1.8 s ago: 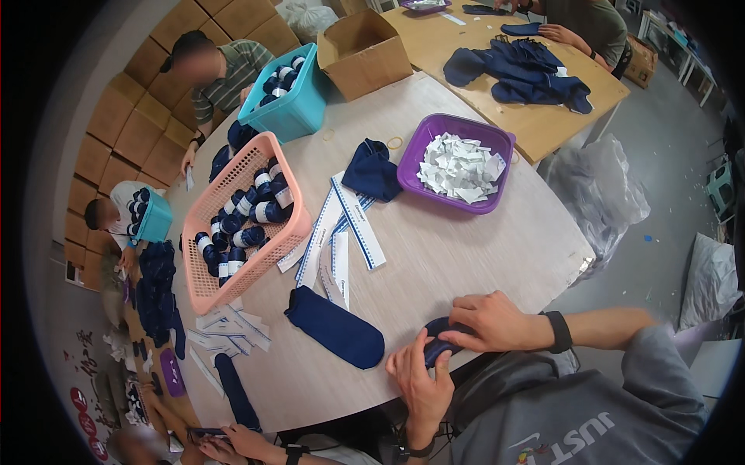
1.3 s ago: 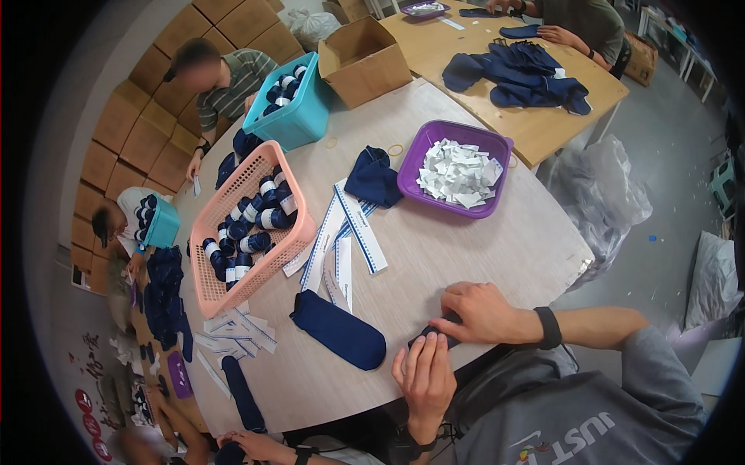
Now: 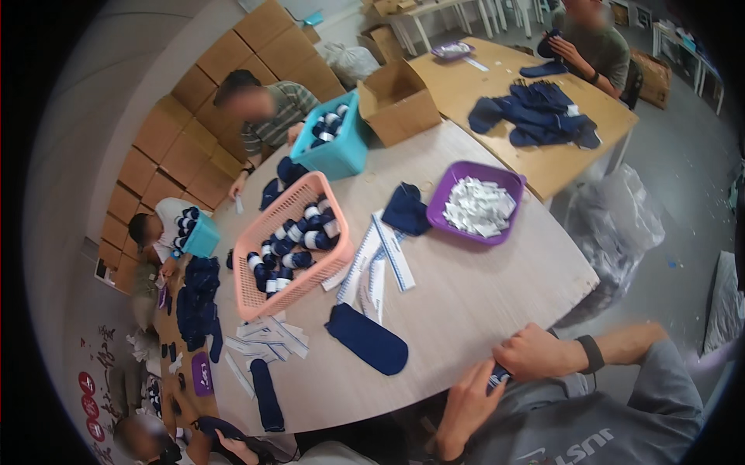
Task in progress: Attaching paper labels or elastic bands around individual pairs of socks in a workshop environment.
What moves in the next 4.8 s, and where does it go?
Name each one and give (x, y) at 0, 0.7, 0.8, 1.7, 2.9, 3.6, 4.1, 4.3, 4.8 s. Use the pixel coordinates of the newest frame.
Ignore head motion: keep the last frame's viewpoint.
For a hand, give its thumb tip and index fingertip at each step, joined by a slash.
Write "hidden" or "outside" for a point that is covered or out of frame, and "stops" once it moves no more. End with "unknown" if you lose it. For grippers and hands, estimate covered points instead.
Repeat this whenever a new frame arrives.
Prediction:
navy sock pair with white logo: (498, 375) (496, 334) (458, 325) (424, 297) (482, 393) (489, 401) (483, 402) (475, 403) (444, 413)
white paper label band with blue edge: (393, 251) (393, 251) (393, 251) (393, 251) (393, 251) (423, 283) (439, 339) (445, 342) (502, 379)
left hand: (503, 381)/(493, 360) (494, 346)/(487, 319) (462, 338)/(450, 317) (430, 301)/(418, 285) (490, 407)/(480, 381) (496, 417)/(485, 390) (490, 418)/(478, 392) (483, 419)/(470, 392) (443, 431)/(442, 397)
right hand: (507, 366)/(509, 357) (504, 336)/(505, 318) (507, 321)/(511, 298) (505, 330)/(508, 314) (455, 359)/(447, 318) (445, 342)/(443, 302) (488, 376)/(465, 354) (499, 378)/(483, 365) (534, 359)/(538, 365)

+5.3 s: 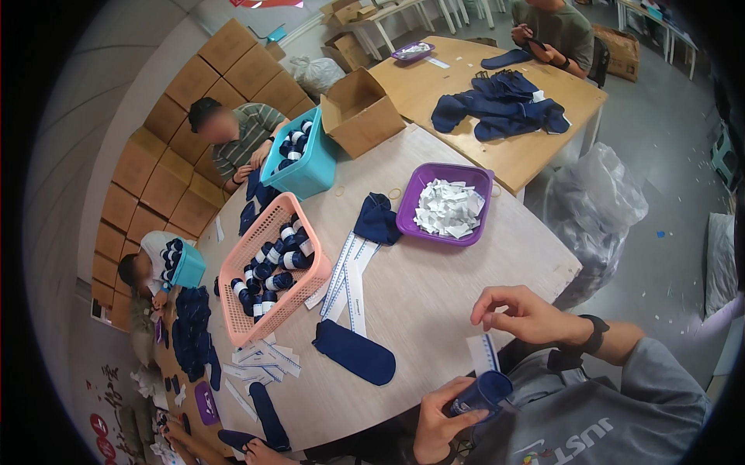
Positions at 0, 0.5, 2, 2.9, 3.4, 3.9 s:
navy sock pair with white logo: (481, 395) (447, 373) (453, 375) (458, 369) (465, 351) (471, 350)
white paper label band with blue edge: (484, 355) (488, 318) (427, 392) (421, 397) (425, 377) (426, 381)
left hand: (485, 413)/(485, 389) (460, 379)/(445, 367) (460, 394)/(443, 365) (460, 372)/(449, 359) (477, 357)/(446, 349) (485, 361)/(453, 350)
right hand: (483, 321)/(474, 323) (482, 342)/(484, 344) (459, 388)/(452, 355) (468, 383)/(458, 349) (471, 366)/(479, 360) (479, 362)/(462, 354)

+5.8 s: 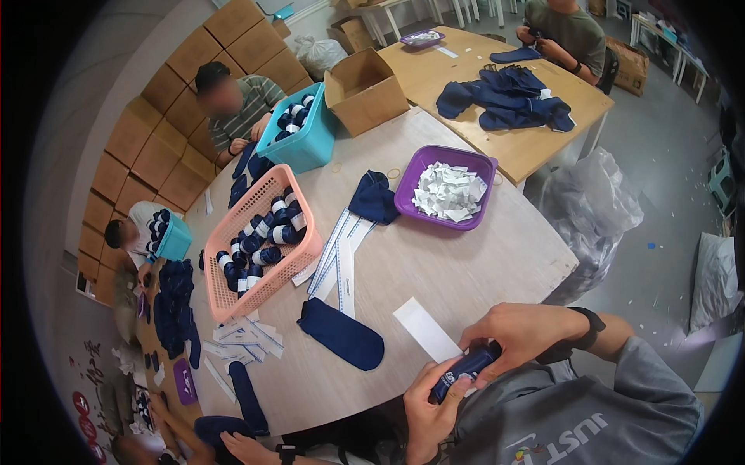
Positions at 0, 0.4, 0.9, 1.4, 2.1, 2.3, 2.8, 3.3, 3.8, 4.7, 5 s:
navy sock pair with white logo: (464, 371) (463, 374) (464, 373) (461, 374) (464, 369) (464, 369) (462, 370) (457, 374) (454, 370) (457, 379) (443, 365)
white paper label band with blue edge: (430, 334) (433, 348) (433, 357) (450, 399) (457, 399) (456, 398) (453, 398) (457, 380) (451, 373) (460, 386) (439, 365)
left hand: (466, 376)/(457, 360) (461, 378)/(457, 359) (461, 377)/(454, 360) (455, 383)/(452, 365) (450, 384)/(454, 371) (451, 384)/(453, 372) (444, 387)/(449, 376) (444, 384)/(447, 359) (449, 372)/(456, 364) (455, 384)/(456, 377) (448, 365)/(436, 354)
right hand: (474, 388)/(471, 355) (474, 395)/(470, 374) (472, 394)/(467, 377) (460, 392)/(459, 380) (461, 385)/(459, 375) (461, 385)/(459, 376) (458, 387)/(457, 380) (468, 382)/(454, 354) (466, 356)/(469, 343) (464, 378)/(466, 362) (455, 367)/(477, 346)

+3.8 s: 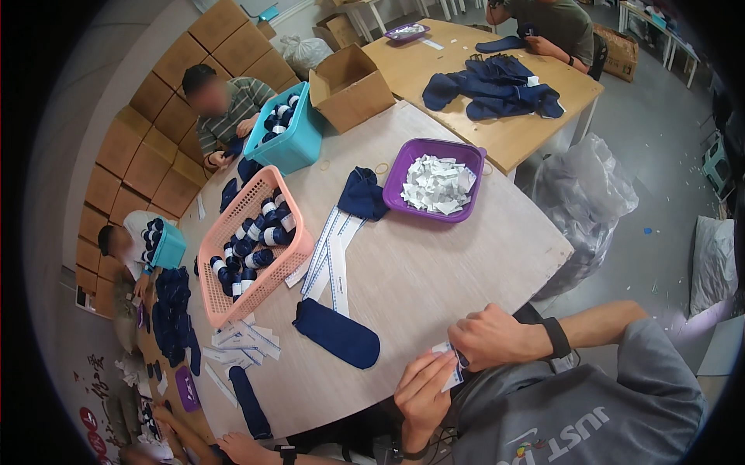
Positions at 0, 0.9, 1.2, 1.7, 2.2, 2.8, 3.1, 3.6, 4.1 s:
navy sock pair with white logo: (452, 364) (455, 374) (439, 359) (433, 370) (455, 379) (447, 368) (442, 354) (442, 359) (450, 372)
white paper label band with blue edge: (449, 367) (458, 381) (436, 359) (432, 358) (452, 376) (440, 362) (433, 350) (444, 358) (450, 373)
left hand: (447, 366)/(453, 358) (453, 379)/(453, 371) (446, 360)/(433, 349) (447, 362)/(434, 361) (461, 369)/(446, 367) (448, 362)/(440, 358) (442, 348)/(435, 342) (454, 358)/(437, 341) (453, 376)/(449, 368)
right hand: (463, 349)/(466, 336) (462, 372)/(463, 355) (452, 361)/(474, 339) (450, 365)/(439, 356) (454, 365)/(444, 359) (459, 194)/(460, 187) (463, 362)/(448, 324) (453, 349)/(461, 338) (450, 359)/(464, 348)

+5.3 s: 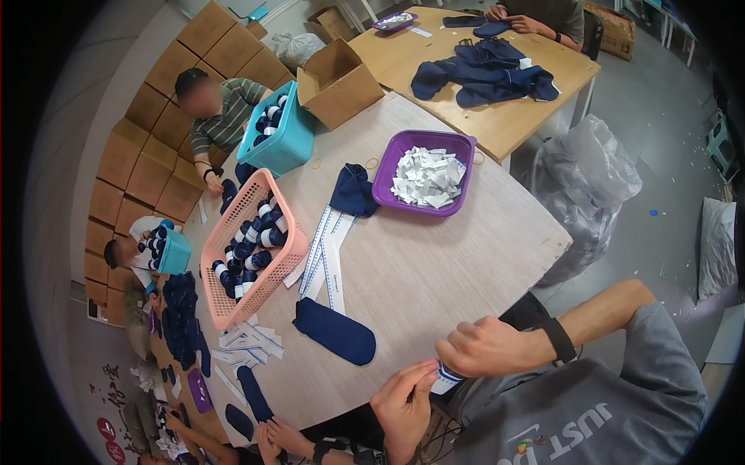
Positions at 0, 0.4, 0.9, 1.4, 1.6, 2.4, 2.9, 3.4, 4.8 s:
navy sock pair with white logo: (447, 373) (435, 382) (443, 370) (452, 379) (454, 384) (452, 374) (439, 314) (458, 299) (480, 378)
white paper label band with blue edge: (446, 379) (435, 376) (443, 372) (451, 388) (454, 394) (450, 381) (387, 321) (392, 326) (373, 266)
left hand: (440, 374)/(430, 362) (460, 381)/(430, 354) (464, 377)/(438, 352) (459, 386)/(439, 359) (447, 387)/(442, 368) (466, 395)/(442, 371) (369, 316)/(373, 315) (407, 316)/(378, 295) (468, 385)/(472, 367)
right hand: (449, 357)/(462, 349) (454, 360)/(460, 351) (457, 357)/(461, 347) (456, 376)/(461, 355) (455, 383)/(460, 358) (467, 365)/(469, 352) (462, 309)/(462, 296) (483, 298)/(481, 285) (460, 386)/(476, 381)

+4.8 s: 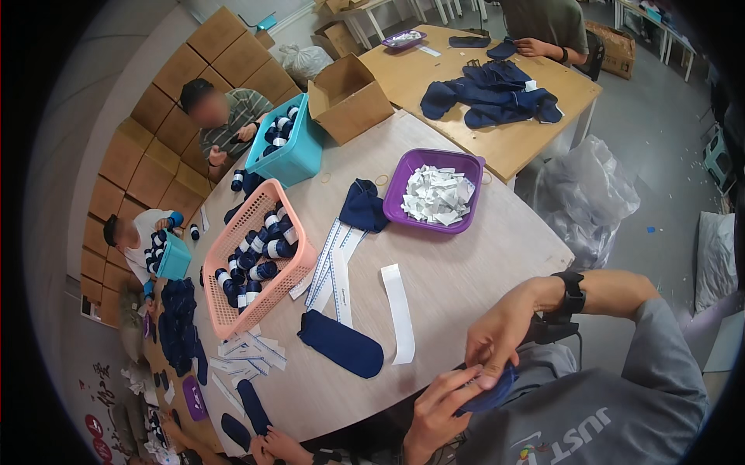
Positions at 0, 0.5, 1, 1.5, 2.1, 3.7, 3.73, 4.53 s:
navy sock pair with white logo: (489, 388) (453, 322) (452, 309) (459, 314) (459, 311) (466, 321) (467, 322) (464, 309)
left hand: (476, 397)/(482, 377) (466, 335)/(428, 308) (484, 342)/(450, 315) (473, 342)/(458, 325) (470, 353)/(469, 339) (465, 341)/(461, 321) (466, 343)/(461, 322) (458, 319)/(455, 295)
right hand: (472, 396)/(485, 392) (457, 306)/(458, 302) (452, 302)/(462, 292) (480, 350)/(473, 323) (478, 336)/(480, 323) (487, 338)/(479, 316) (486, 340)/(479, 318) (466, 304)/(463, 289)

